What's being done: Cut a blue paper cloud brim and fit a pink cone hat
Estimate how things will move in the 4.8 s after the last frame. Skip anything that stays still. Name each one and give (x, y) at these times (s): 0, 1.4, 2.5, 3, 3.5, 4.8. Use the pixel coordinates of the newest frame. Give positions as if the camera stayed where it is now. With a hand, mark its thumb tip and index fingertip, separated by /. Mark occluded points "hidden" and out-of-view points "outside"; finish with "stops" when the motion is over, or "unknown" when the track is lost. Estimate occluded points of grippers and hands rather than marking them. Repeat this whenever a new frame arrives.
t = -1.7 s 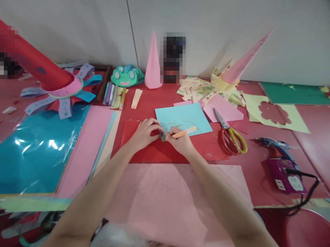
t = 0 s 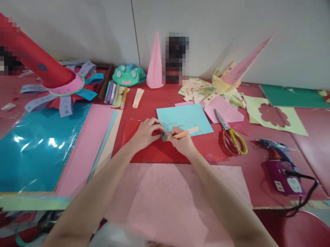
orange marker pen: (185, 132) (185, 134) (242, 124) (215, 112) (173, 117) (124, 103)
left hand: (161, 134)/(163, 133) (160, 133)/(164, 132) (160, 129)/(163, 125) (150, 115)/(154, 113) (157, 124)/(160, 123) (151, 122)/(152, 122)
right hand: (167, 133)/(175, 139) (166, 132)/(175, 138) (243, 108)/(235, 118) (213, 115)/(211, 110) (171, 126)/(164, 120) unknown

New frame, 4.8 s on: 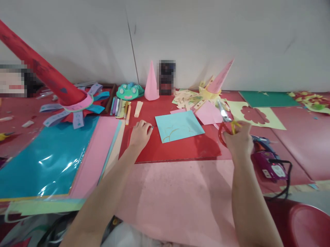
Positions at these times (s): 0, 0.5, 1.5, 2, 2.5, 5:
light blue paper sheet with cloud outline: (179, 126) (179, 126) (173, 107) (182, 110) (162, 69) (170, 76)
scissors with red and yellow handles: hidden (206, 121) (209, 119) (220, 120) (203, 115) (193, 118)
left hand: (151, 127)/(152, 128) (156, 128)/(155, 126) (155, 119)/(152, 122) (183, 130)/(183, 126) (167, 91)/(164, 88) (172, 100)/(171, 102)

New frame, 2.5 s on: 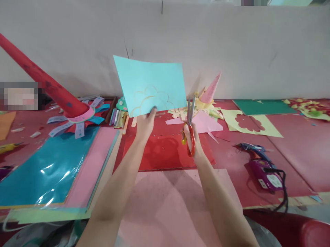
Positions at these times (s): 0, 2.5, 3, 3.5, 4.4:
light blue paper sheet with cloud outline: (153, 86) (161, 92) (160, 92) (161, 89) (159, 87)
scissors with red and yellow handles: (189, 127) (181, 129) (180, 129) (179, 129) hidden
left hand: (158, 105)/(156, 102) (164, 112)/(164, 114) (163, 112)/(161, 115) (162, 109)/(162, 107) (158, 106)/(158, 112)
right hand: (184, 125)/(184, 124) (174, 130)/(174, 130) (173, 130)/(173, 130) (173, 131)/(172, 131) unknown

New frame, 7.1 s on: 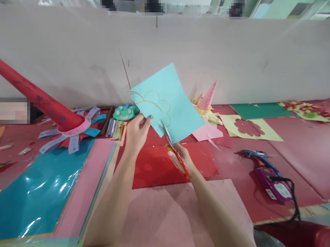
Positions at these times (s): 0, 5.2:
left hand: (151, 117)/(147, 127) (170, 126)/(166, 141)

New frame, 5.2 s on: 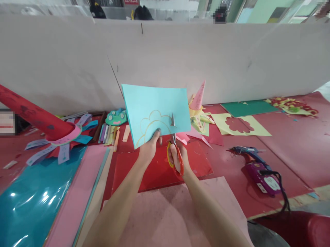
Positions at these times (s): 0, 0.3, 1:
light blue paper sheet with cloud outline: (157, 113) (156, 109) (164, 111)
left hand: (160, 129)/(157, 144) (157, 124)/(155, 134) (163, 128)/(161, 138)

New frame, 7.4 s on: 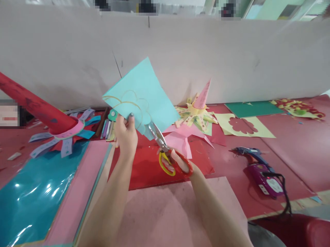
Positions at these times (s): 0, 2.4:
light blue paper sheet with cloud outline: (141, 98) (160, 112)
left hand: (132, 114)/(132, 113) (145, 121)/(143, 126)
right hand: (172, 151)/(159, 154) (167, 152)/(164, 147)

